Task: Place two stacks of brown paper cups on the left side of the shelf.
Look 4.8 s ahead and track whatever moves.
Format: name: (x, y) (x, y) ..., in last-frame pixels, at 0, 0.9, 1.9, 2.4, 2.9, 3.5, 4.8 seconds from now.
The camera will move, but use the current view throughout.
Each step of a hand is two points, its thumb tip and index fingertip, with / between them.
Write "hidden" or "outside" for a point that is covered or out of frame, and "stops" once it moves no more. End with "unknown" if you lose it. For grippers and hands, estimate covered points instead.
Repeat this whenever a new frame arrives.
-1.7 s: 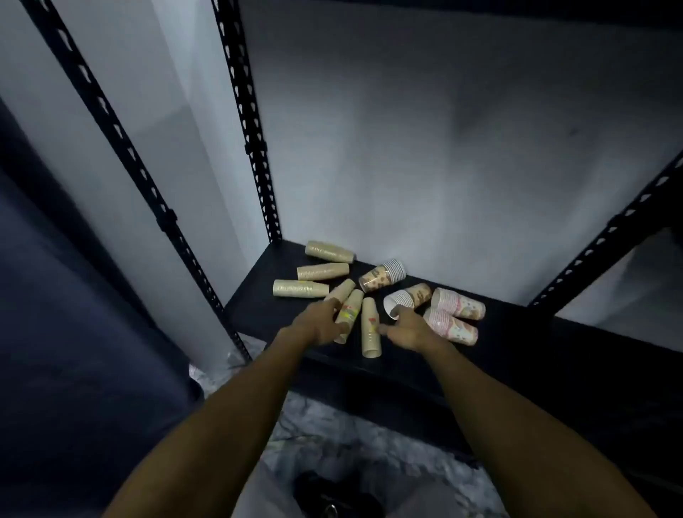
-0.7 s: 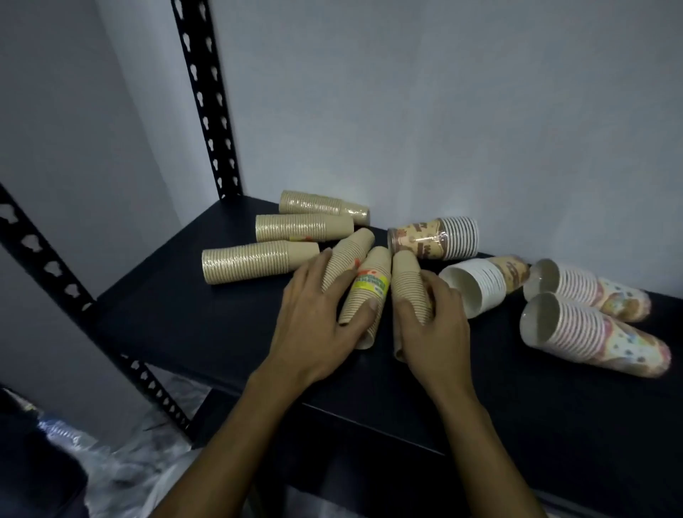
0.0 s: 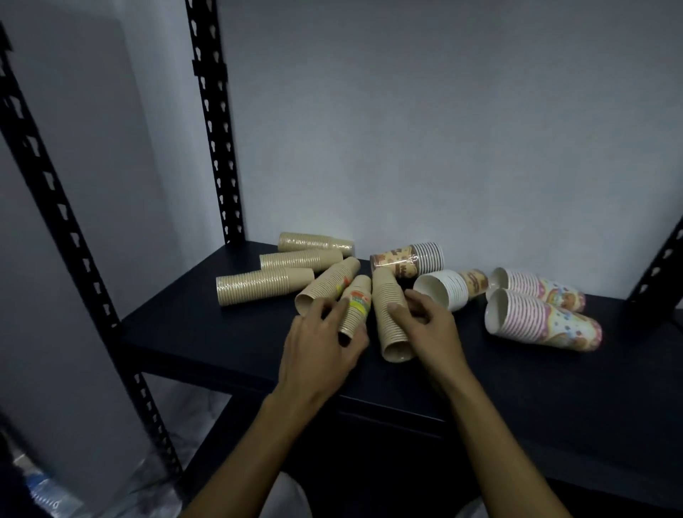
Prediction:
stack of brown paper cups: (355, 305) (359, 300) (356, 304) (357, 304) (357, 304) (302, 317) (173, 270)
stack of brown paper cups: (391, 315) (400, 298) (399, 308) (400, 308) (399, 307) (345, 315) (210, 262)
left hand: (363, 326)/(346, 294) (374, 349)/(362, 296) (364, 346)/(354, 305) (365, 349)/(355, 308) (356, 350)/(351, 306) (306, 355)/(297, 313) (184, 300)/(162, 292)
right hand: (390, 304)/(400, 287) (384, 325)/(396, 285) (380, 356)/(387, 309) (381, 354)/(389, 308) (385, 357)/(389, 309) (329, 363)/(348, 324) (204, 300)/(212, 273)

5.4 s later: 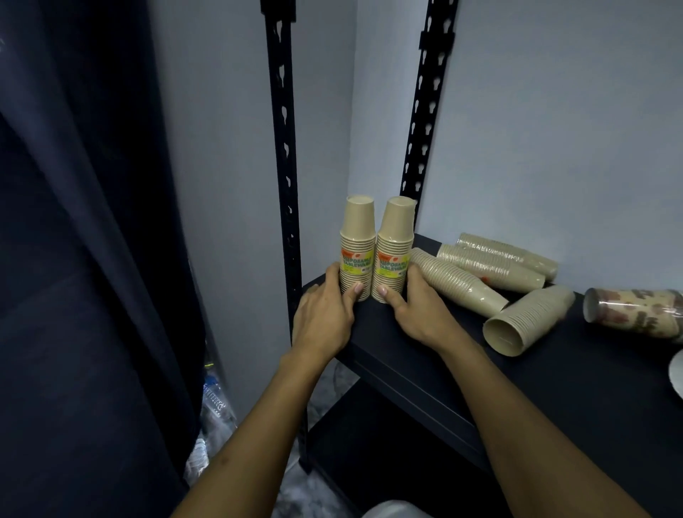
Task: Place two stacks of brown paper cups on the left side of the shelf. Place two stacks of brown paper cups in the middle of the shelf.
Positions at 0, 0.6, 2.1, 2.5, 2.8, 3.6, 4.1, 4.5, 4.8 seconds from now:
stack of brown paper cups: (459, 283) (459, 283) (460, 283) (461, 285) (508, 269) (506, 286) (528, 311) (535, 316) (539, 318)
stack of brown paper cups: (527, 320) (527, 320) (532, 321) (547, 316) (582, 285) (587, 297) (591, 324) (583, 325) (588, 329)
left hand: (358, 282)/(342, 264) (363, 320)/(334, 290) (472, 311)/(487, 276) (473, 311)/(490, 276) (511, 289)/(511, 255) (500, 315)/(482, 294) (518, 351)/(514, 303) (513, 354)/(525, 318) (514, 353)/(526, 313)
right hand: (379, 286)/(393, 269) (402, 327)/(410, 308) (561, 292)/(551, 329) (540, 291)/(554, 316) (568, 279)/(580, 278) (559, 333)/(581, 295) (569, 378)/(584, 317) (559, 379)/(567, 330) (556, 379)/(577, 335)

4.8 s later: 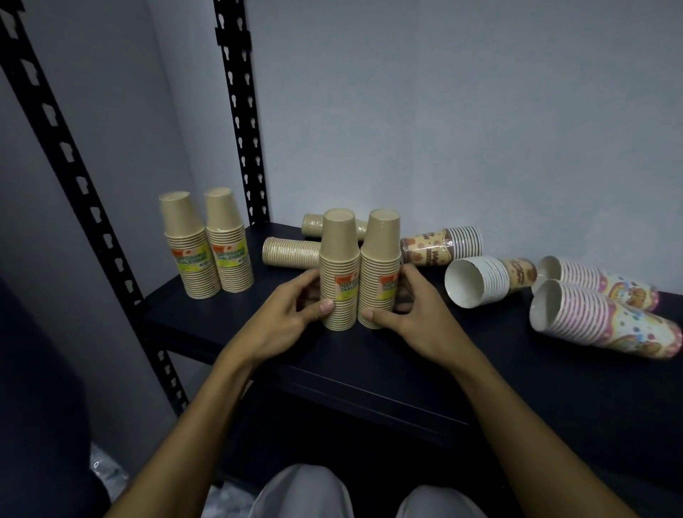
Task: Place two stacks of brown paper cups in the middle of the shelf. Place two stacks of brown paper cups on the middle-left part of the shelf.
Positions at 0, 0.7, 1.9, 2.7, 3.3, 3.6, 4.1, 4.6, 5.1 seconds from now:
stack of brown paper cups: (339, 269) (338, 271) (340, 271) (231, 284) (189, 265) stops
stack of brown paper cups: (379, 269) (378, 271) (380, 274) (276, 280) (232, 261) stops
stack of brown paper cups: (295, 253) (295, 253) (295, 253) (295, 253) (295, 253) (295, 253) (295, 253) (295, 253) (313, 239)
left hand: (332, 303)/(339, 268) (337, 316)/(339, 279) (337, 317)/(335, 280) (241, 331)/(233, 283) (201, 307)/(188, 285) (199, 305)/(189, 281) (203, 323)/(149, 297) (319, 309)/(306, 271) (330, 256)/(321, 226)
right hand: (365, 314)/(377, 276) (367, 317)/(372, 276) (360, 322)/(367, 277) (260, 333)/(271, 280) (222, 314)/(242, 279) (209, 305)/(239, 278) (261, 319)/(285, 296) (356, 300)/(357, 285) (359, 285)/(364, 266)

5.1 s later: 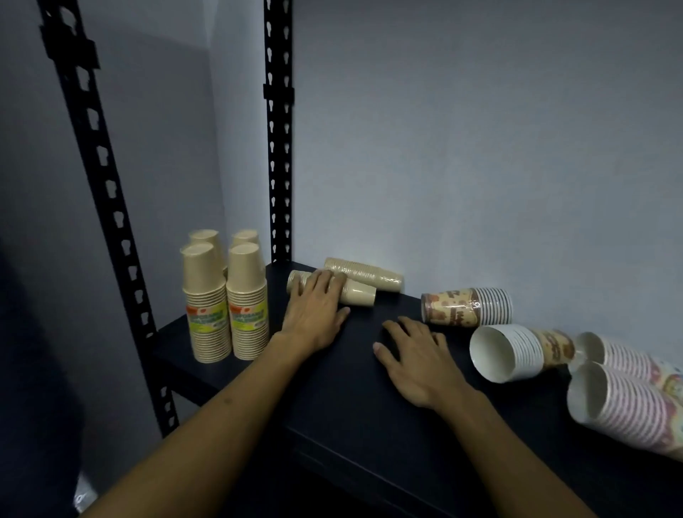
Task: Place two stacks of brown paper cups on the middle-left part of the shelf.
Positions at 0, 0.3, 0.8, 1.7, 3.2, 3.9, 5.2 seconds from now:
stack of brown paper cups: (333, 288) (329, 285) (330, 285) (370, 312) (378, 319) (378, 322) (386, 328)
stack of brown paper cups: (364, 274) (359, 265) (358, 264) (442, 310) (422, 327) (428, 330) (430, 336)
left hand: (348, 305)/(342, 273) (340, 299)/(340, 271) (342, 299)/(340, 270) (369, 310)/(371, 287) (367, 352)/(368, 320) (364, 353)/(369, 321) (386, 372)/(381, 328)
right hand: (376, 342)/(383, 319) (386, 303)/(383, 276) (384, 289)/(386, 274) (457, 300)/(460, 274) (414, 378)/(413, 326) (403, 385)/(416, 324) (409, 381)/(419, 333)

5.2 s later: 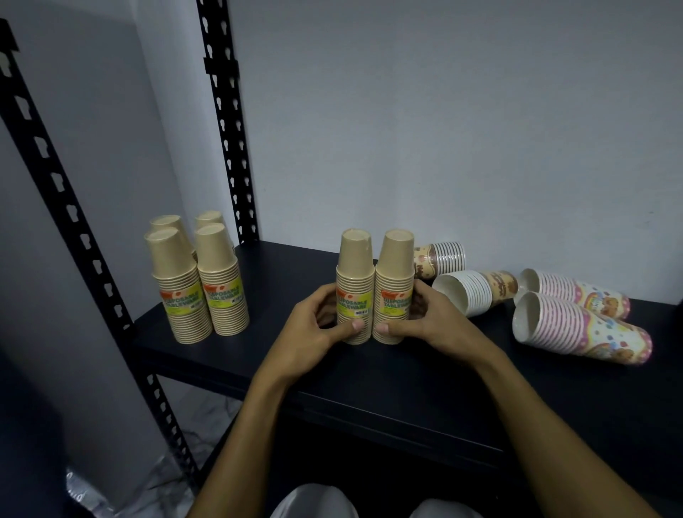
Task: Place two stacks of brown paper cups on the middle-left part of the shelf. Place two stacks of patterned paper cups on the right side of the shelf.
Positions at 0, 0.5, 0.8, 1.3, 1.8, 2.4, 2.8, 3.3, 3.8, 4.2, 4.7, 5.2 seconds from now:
stack of brown paper cups: (354, 286) (355, 288) (342, 297) (214, 319) (186, 306) (191, 300) (189, 302) (226, 324) stops
stack of brown paper cups: (393, 286) (393, 288) (384, 294) (270, 307) (245, 295) (247, 289) stops
stack of brown patterned paper cups: (475, 292) (475, 292) (475, 292) (475, 292) (475, 292) (475, 292) (475, 292) (475, 292) (475, 292) (493, 291) (473, 301) (499, 288)
stack of pink patterned paper cups: (582, 329) (582, 329) (582, 329) (582, 329) (582, 329) (582, 329) (582, 329) (582, 329) (582, 329) (582, 329) (594, 334) (628, 338)
left hand: (358, 325)/(351, 288) (360, 328)/(351, 288) (353, 336)/(328, 279) (240, 359)/(219, 317) (216, 342)/(193, 320) (222, 337)/(191, 316) (224, 340)/(191, 317) (262, 373)/(254, 369) (435, 358)/(421, 322) (498, 306)/(477, 258) (476, 293)/(445, 287) (505, 323)/(469, 261)
right hand: (379, 329)/(385, 288) (380, 330)/(384, 289) (371, 337)/(374, 292) (259, 352)/(266, 308) (233, 340)/(244, 304) (240, 327)/(252, 304) (236, 329)/(256, 317) (311, 368)/(321, 333) (525, 388)/(531, 386) (590, 371)/(657, 353) (585, 365)/(617, 334) (644, 333)/(641, 317)

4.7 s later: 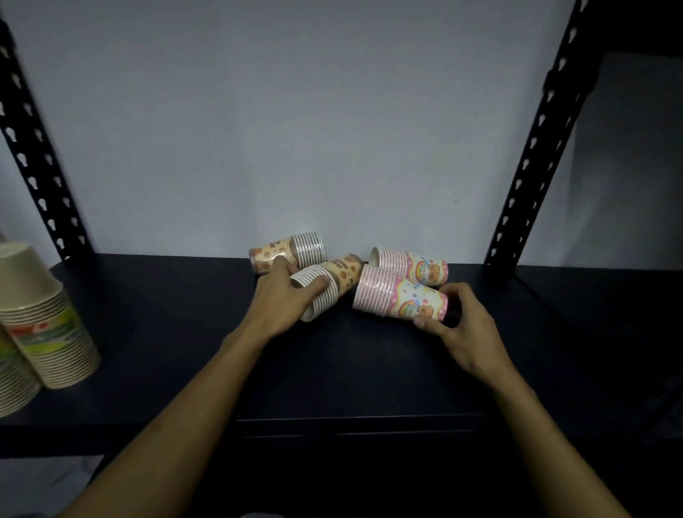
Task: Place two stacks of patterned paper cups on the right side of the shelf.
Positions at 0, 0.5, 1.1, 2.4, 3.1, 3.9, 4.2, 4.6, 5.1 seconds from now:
stack of brown patterned paper cups: (327, 285) (345, 269) (347, 276) (346, 280) stops
stack of pink patterned paper cups: (401, 296) (425, 295) (416, 284) (408, 283) (406, 287) (406, 284) (405, 285) (400, 287) (399, 287)
left hand: (326, 277)/(301, 275) (350, 301)/(319, 248) (359, 308)/(330, 264) (348, 322)/(332, 258) (358, 323)/(346, 275) stops
right hand: (415, 323)/(435, 293) (450, 288)/(449, 277) (407, 264)/(426, 232) (395, 310)/(403, 282) (392, 313)/(397, 285) (393, 315)/(406, 281) (395, 316)/(402, 285) (397, 315)/(397, 285) (393, 316)/(404, 284)

